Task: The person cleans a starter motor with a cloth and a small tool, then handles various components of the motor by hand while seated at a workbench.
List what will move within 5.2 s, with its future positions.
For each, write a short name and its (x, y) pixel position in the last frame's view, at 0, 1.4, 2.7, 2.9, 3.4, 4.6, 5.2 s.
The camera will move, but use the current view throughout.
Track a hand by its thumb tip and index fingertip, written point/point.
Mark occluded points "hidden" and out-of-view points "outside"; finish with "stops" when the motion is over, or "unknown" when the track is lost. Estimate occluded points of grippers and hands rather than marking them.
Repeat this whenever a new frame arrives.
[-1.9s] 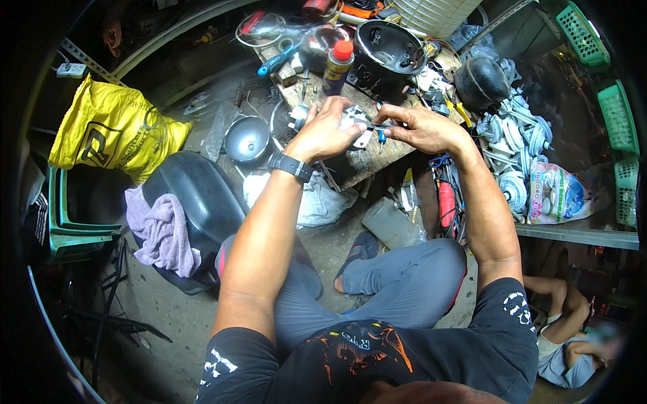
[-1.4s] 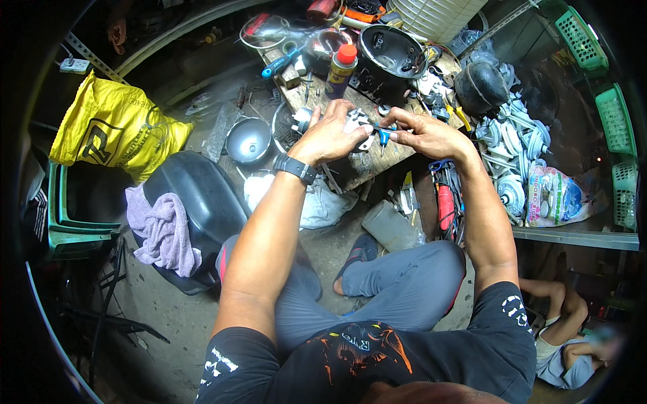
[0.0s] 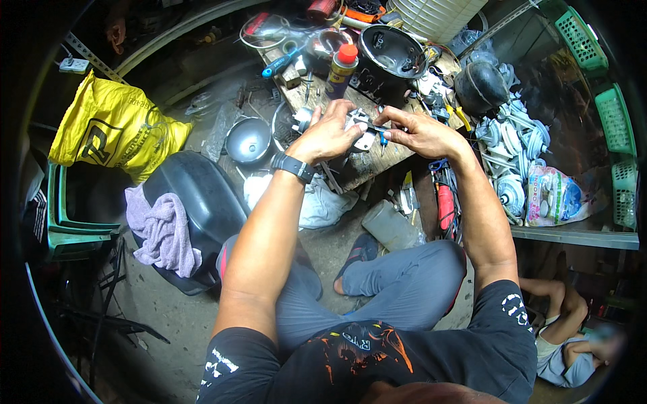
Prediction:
left hand: (363, 129)/(352, 107) (362, 130)/(350, 106) (364, 165)/(349, 113) (374, 160)/(349, 113) (375, 152)/(348, 113) (370, 141)/(348, 112) (370, 141)/(348, 111)
right hand: (383, 134)/(380, 124) (383, 134)/(380, 126) (387, 145)/(371, 131) (386, 144)/(371, 131) (381, 148)/(371, 134) stops

